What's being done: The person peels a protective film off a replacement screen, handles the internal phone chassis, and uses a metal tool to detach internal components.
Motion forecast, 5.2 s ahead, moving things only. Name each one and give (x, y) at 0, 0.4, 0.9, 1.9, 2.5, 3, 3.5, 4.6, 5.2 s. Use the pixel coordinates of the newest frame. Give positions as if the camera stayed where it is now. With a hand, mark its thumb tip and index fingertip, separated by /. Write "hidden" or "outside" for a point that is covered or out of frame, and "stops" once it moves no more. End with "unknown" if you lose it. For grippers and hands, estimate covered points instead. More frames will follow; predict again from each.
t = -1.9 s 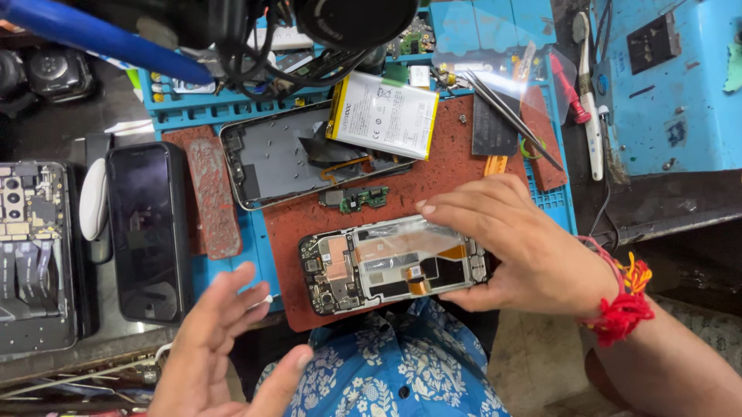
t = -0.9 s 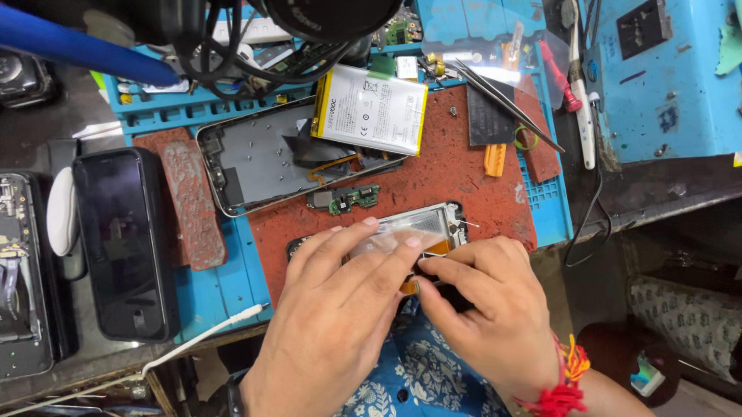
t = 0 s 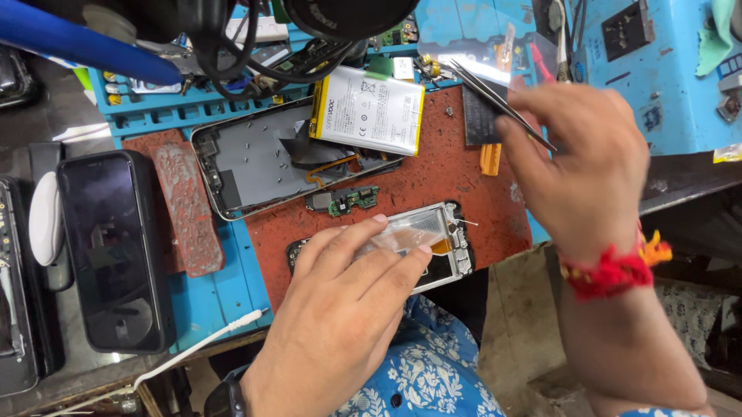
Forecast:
metal tweezers: (504, 105) (534, 203) (572, 329) (481, 321) (466, 331) (512, 336) (447, 351) (439, 323) (448, 316)
right hand: (507, 122)/(519, 106) (575, 108)/(589, 103) (544, 327)/(526, 289) (438, 306)/(466, 301) (428, 302)/(447, 311) (481, 301)/(490, 286) (417, 281)/(419, 262) (420, 278)/(424, 257) (424, 280)/(427, 256)

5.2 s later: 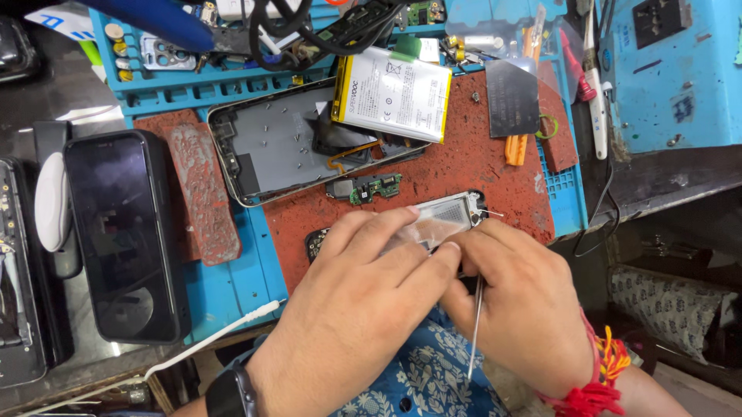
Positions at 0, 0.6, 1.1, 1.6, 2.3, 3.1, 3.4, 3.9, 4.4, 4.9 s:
phone chassis with clear film: (399, 240) (399, 240) (400, 239) (399, 239) (400, 240) (404, 242) (405, 243) (406, 242) (410, 242) (414, 247)
metal tweezers: (478, 310) (480, 308) (480, 311) (479, 310) (491, 304) (505, 328) (499, 325) (516, 317) (527, 317) (625, 333)
left hand: (426, 296)/(447, 250) (423, 293)/(454, 249) (429, 293)/(441, 268) (425, 291)/(432, 274) (421, 293)/(436, 271) (419, 292)/(431, 276) (423, 291)/(439, 274) (417, 293)/(447, 268) (423, 294)/(454, 259) (404, 327)/(425, 241)
right hand: (445, 273)/(449, 249) (447, 270)/(444, 244) (447, 274)/(444, 241) (449, 273)/(452, 244) (452, 260)/(459, 244) (470, 302)/(450, 275) (464, 295)/(451, 263) (468, 281)/(468, 245) (472, 299)/(478, 256) (609, 280)/(597, 241)

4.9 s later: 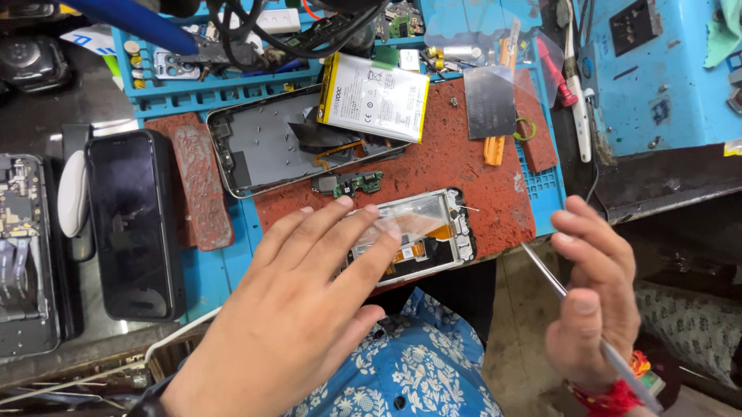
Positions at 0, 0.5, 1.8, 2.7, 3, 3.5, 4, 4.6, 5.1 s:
phone chassis with clear film: (386, 240) (385, 245) (443, 256) (454, 244) (461, 245) (467, 250) (482, 248) (463, 253) (452, 248)
phone screen panel with orange flex cable: hidden hidden (453, 265) (463, 253) (469, 253) (474, 258) (488, 257) (472, 259) (463, 255)
metal tweezers: (589, 322) (562, 135) (541, 101) stops
left hand: (379, 317)/(393, 233) (385, 307)/(390, 210) (438, 346)/(390, 212) (447, 340)/(386, 197) (445, 345)/(387, 194) (446, 347)/(394, 218) (434, 320)/(418, 247) (433, 301)/(425, 259) (433, 353)/(401, 176)
right hand: (580, 274)/(570, 237) (548, 141)/(558, 106) (495, 343)/(477, 217) (465, 314)/(467, 184) (462, 322)/(460, 184) (456, 329)/(468, 184) (473, 319)/(476, 182) (450, 327)/(434, 241) (447, 334)/(446, 203)

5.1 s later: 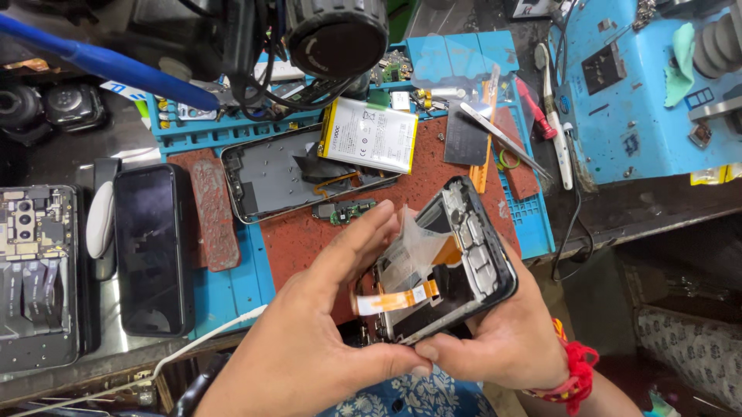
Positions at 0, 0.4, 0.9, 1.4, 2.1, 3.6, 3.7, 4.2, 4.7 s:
phone chassis with clear film: (434, 266) (435, 269) (435, 268) (436, 277) (426, 271) (348, 259) (344, 259) (339, 274) (337, 267)
phone screen panel with orange flex cable: (444, 273) (446, 276) (446, 275) (446, 282) (440, 274) (364, 258) (362, 259) (362, 268) (389, 260)
left hand: (416, 361)/(387, 203) (416, 359)/(380, 202) (413, 363)/(379, 211) (408, 350)/(379, 205) (410, 347)/(376, 198) (386, 359)/(331, 196) (386, 358)/(329, 198) (389, 366)/(332, 199) (372, 387)/(332, 202)
right hand: (431, 346)/(432, 227) (426, 352)/(439, 218) (432, 348)/(444, 220) (445, 364)/(495, 201) (436, 369)/(485, 224) (383, 367)/(398, 238) (383, 370)/(400, 239) (389, 363)/(399, 243) (415, 359)/(403, 240)

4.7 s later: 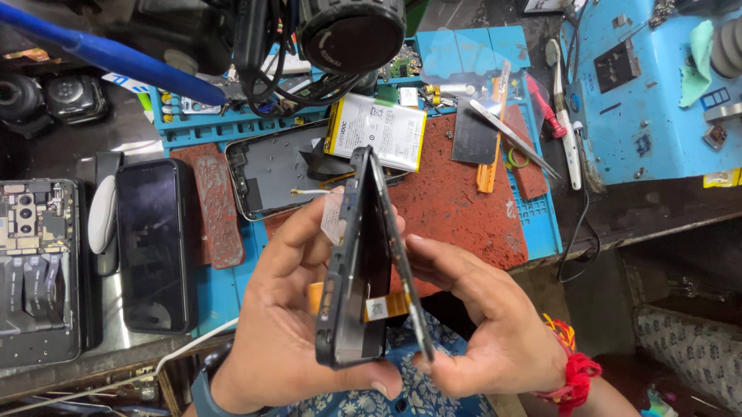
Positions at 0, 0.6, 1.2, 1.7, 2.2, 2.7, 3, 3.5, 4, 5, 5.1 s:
phone chassis with clear film: (348, 264) (361, 251) (360, 238) (367, 240) (364, 242) (348, 248) (324, 266) (328, 294) (339, 311) (368, 321) (373, 318)
phone screen panel with orange flex cable: (398, 257) (450, 241) (449, 228) (457, 228) (466, 225) (466, 229) (521, 216) (595, 44) (482, 41) (474, 51) (474, 51)
left hand: (385, 386)/(342, 197) (382, 385)/(345, 191) (384, 365)/(350, 197) (389, 379)/(348, 196) (378, 381)/(333, 194) (366, 379)/(327, 198) (345, 394)/(311, 212) (340, 406)/(317, 236) (330, 405)/(321, 256) (320, 359)/(383, 270) (329, 345)/(394, 274)
right hand: (423, 358)/(413, 237) (456, 359)/(429, 265) (473, 335)/(425, 271) (456, 300)/(442, 288) (494, 275)/(484, 251) (491, 278)/(477, 256) (541, 283)/(513, 254) (672, 72)/(640, 34) (531, 22)/(508, 7) (544, 81)/(546, 51) (519, 159)/(510, 127)

